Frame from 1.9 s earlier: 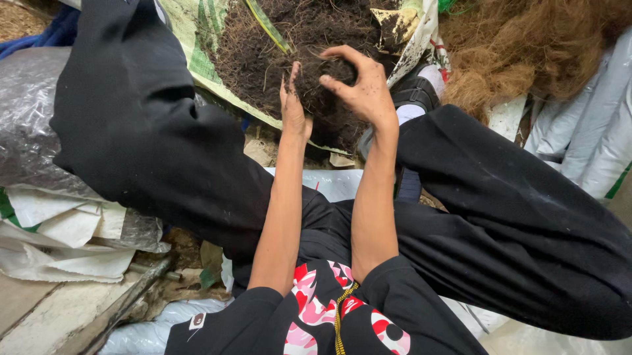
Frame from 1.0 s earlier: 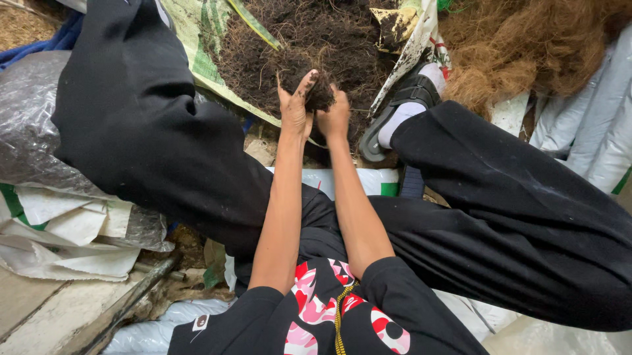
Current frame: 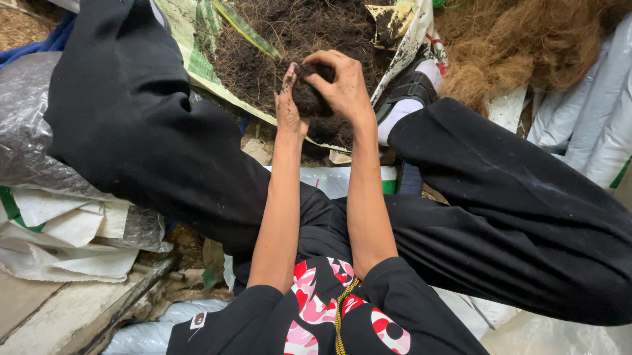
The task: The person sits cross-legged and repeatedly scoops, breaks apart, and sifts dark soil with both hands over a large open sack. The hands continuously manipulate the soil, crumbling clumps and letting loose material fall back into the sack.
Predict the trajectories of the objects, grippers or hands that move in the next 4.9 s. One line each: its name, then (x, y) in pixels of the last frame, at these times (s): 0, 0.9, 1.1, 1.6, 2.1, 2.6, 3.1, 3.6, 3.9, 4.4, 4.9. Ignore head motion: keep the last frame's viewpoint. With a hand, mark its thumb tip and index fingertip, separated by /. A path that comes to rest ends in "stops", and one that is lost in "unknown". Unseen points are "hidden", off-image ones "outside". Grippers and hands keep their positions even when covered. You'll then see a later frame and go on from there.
snake plant cutting with soil root ball: (301, 79) (299, 68) (299, 73) (283, 55) (283, 68) (298, 68) (306, 63) (304, 71) (303, 70) (300, 77) (296, 71)
left hand: (289, 73)/(295, 63) (318, 66)/(301, 55) (316, 63)/(307, 61) (307, 62)/(277, 45) (263, 63)/(256, 61) (296, 65)/(271, 54) (283, 65)/(287, 57) (289, 76)/(297, 60) (281, 74)/(294, 61) (272, 76)/(286, 60) (276, 73)/(285, 58)
right hand: (306, 76)/(306, 61) (328, 61)/(302, 60) (332, 65)/(305, 67) (336, 58)/(314, 38) (297, 98)/(308, 56) (324, 73)/(333, 64) (311, 83)/(317, 42) (315, 87)/(316, 54) (324, 83)/(328, 52) (324, 86)/(322, 63) (336, 65)/(343, 41)

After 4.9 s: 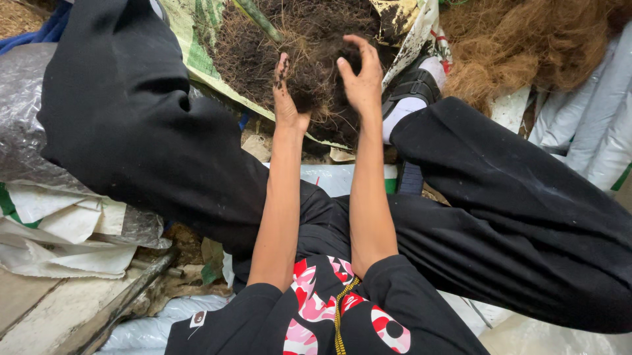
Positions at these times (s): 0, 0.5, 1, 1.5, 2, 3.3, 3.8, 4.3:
snake plant cutting with soil root ball: (299, 65) (294, 69) (298, 70) (295, 68) (296, 60) (284, 71) (285, 66) (283, 63)
left hand: (278, 67)/(288, 52) (271, 70)/(273, 58) (273, 70)/(276, 58) (271, 69)/(295, 56) (283, 66)/(285, 54) (273, 56)/(255, 49) (270, 54)/(262, 47) (268, 50)/(260, 44)
right hand: (340, 60)/(348, 35) (292, 101)/(305, 78) (346, 63)/(345, 66) (326, 67)/(323, 39) (300, 67)/(302, 37) (345, 69)/(365, 59) (310, 103)/(320, 75) (298, 129)/(299, 116)

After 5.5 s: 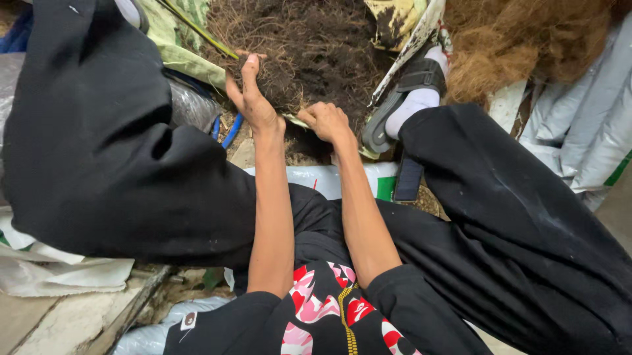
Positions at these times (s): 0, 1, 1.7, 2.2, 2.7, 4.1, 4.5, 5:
snake plant cutting with soil root ball: (269, 73) (271, 79) (272, 71) (288, 69) (294, 66) (271, 59) (249, 72) (272, 63)
left hand: (249, 60)/(242, 50) (251, 66)/(244, 58) (227, 70)/(251, 53) (271, 61)/(253, 58) (303, 67)/(278, 53) (284, 58)/(259, 44) (257, 68)/(220, 68) (277, 62)/(254, 45)
right hand: (299, 114)/(308, 118) (304, 92)/(314, 57) (298, 80)/(311, 50) (330, 67)/(334, 64) (319, 75)/(314, 49) (310, 63)/(309, 32) (272, 101)/(278, 55) (310, 59)/(310, 54)

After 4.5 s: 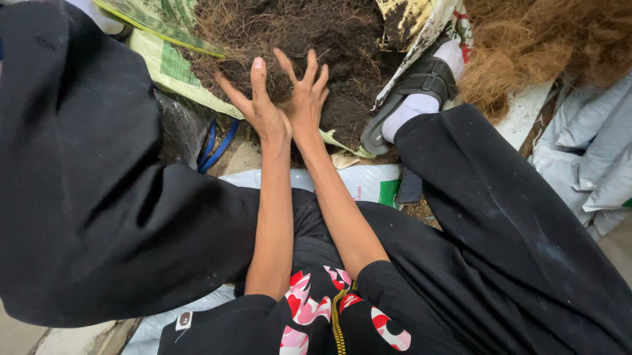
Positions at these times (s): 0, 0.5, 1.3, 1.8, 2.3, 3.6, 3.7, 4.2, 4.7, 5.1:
snake plant cutting with soil root ball: (249, 71) (273, 64) (295, 68) (294, 67) (284, 68) (292, 86) (295, 83) (297, 81) (272, 71) (289, 72)
left hand: (257, 68)/(219, 66) (278, 65)/(254, 42) (292, 72)/(269, 49) (276, 63)/(265, 43) (282, 68)/(253, 56) (275, 65)/(281, 63) (276, 65)/(281, 61) (283, 69)/(288, 52) (253, 70)/(257, 50) (312, 72)/(298, 55)
right hand: (274, 99)/(281, 52) (315, 57)/(315, 50) (310, 76)/(308, 51) (310, 64)/(312, 51) (353, 47)/(355, 30) (369, 49)/(357, 60) (383, 41)/(362, 47) (313, 61)/(309, 43) (295, 78)/(293, 46) (332, 65)/(305, 56)

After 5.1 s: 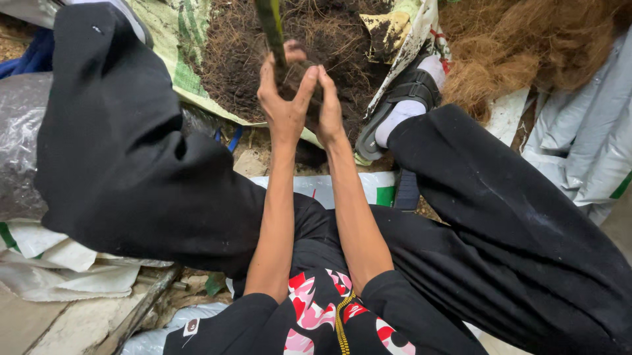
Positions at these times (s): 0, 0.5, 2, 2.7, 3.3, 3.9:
snake plant cutting with soil root ball: (291, 77) (292, 82) (274, 74) (305, 81) (303, 84) (300, 82)
left hand: (312, 72)/(300, 59) (309, 68)/(302, 67) (266, 73)/(242, 63) (279, 74)/(281, 65) (279, 77)/(281, 68) (292, 84)/(287, 66)
right hand: (328, 73)/(304, 66) (328, 66)/(294, 74) (297, 87)/(303, 69) (309, 92)/(323, 61) (316, 111)/(306, 70) (314, 104)/(322, 73)

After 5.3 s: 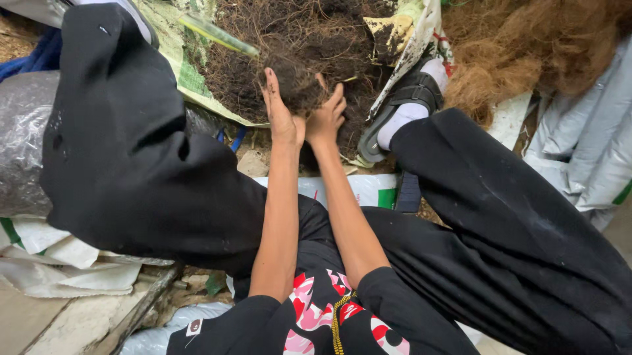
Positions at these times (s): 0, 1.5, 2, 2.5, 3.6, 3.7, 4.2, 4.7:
snake plant cutting with soil root ball: (289, 77) (295, 75) (299, 82) (290, 92) (261, 84) (262, 82) (286, 81) (305, 80)
left hand: (267, 77)/(267, 70) (289, 77)/(279, 61) (310, 80)/(297, 67) (305, 80)/(297, 87) (274, 77)/(250, 67) (277, 76)/(254, 64) (259, 69)/(276, 60) (280, 74)/(283, 64)
right hand: (302, 112)/(322, 83) (314, 69)/(312, 53) (334, 67)/(304, 78) (323, 75)/(286, 84) (294, 88)/(307, 53) (290, 89)/(294, 57) (328, 71)/(333, 71) (315, 100)/(316, 65)

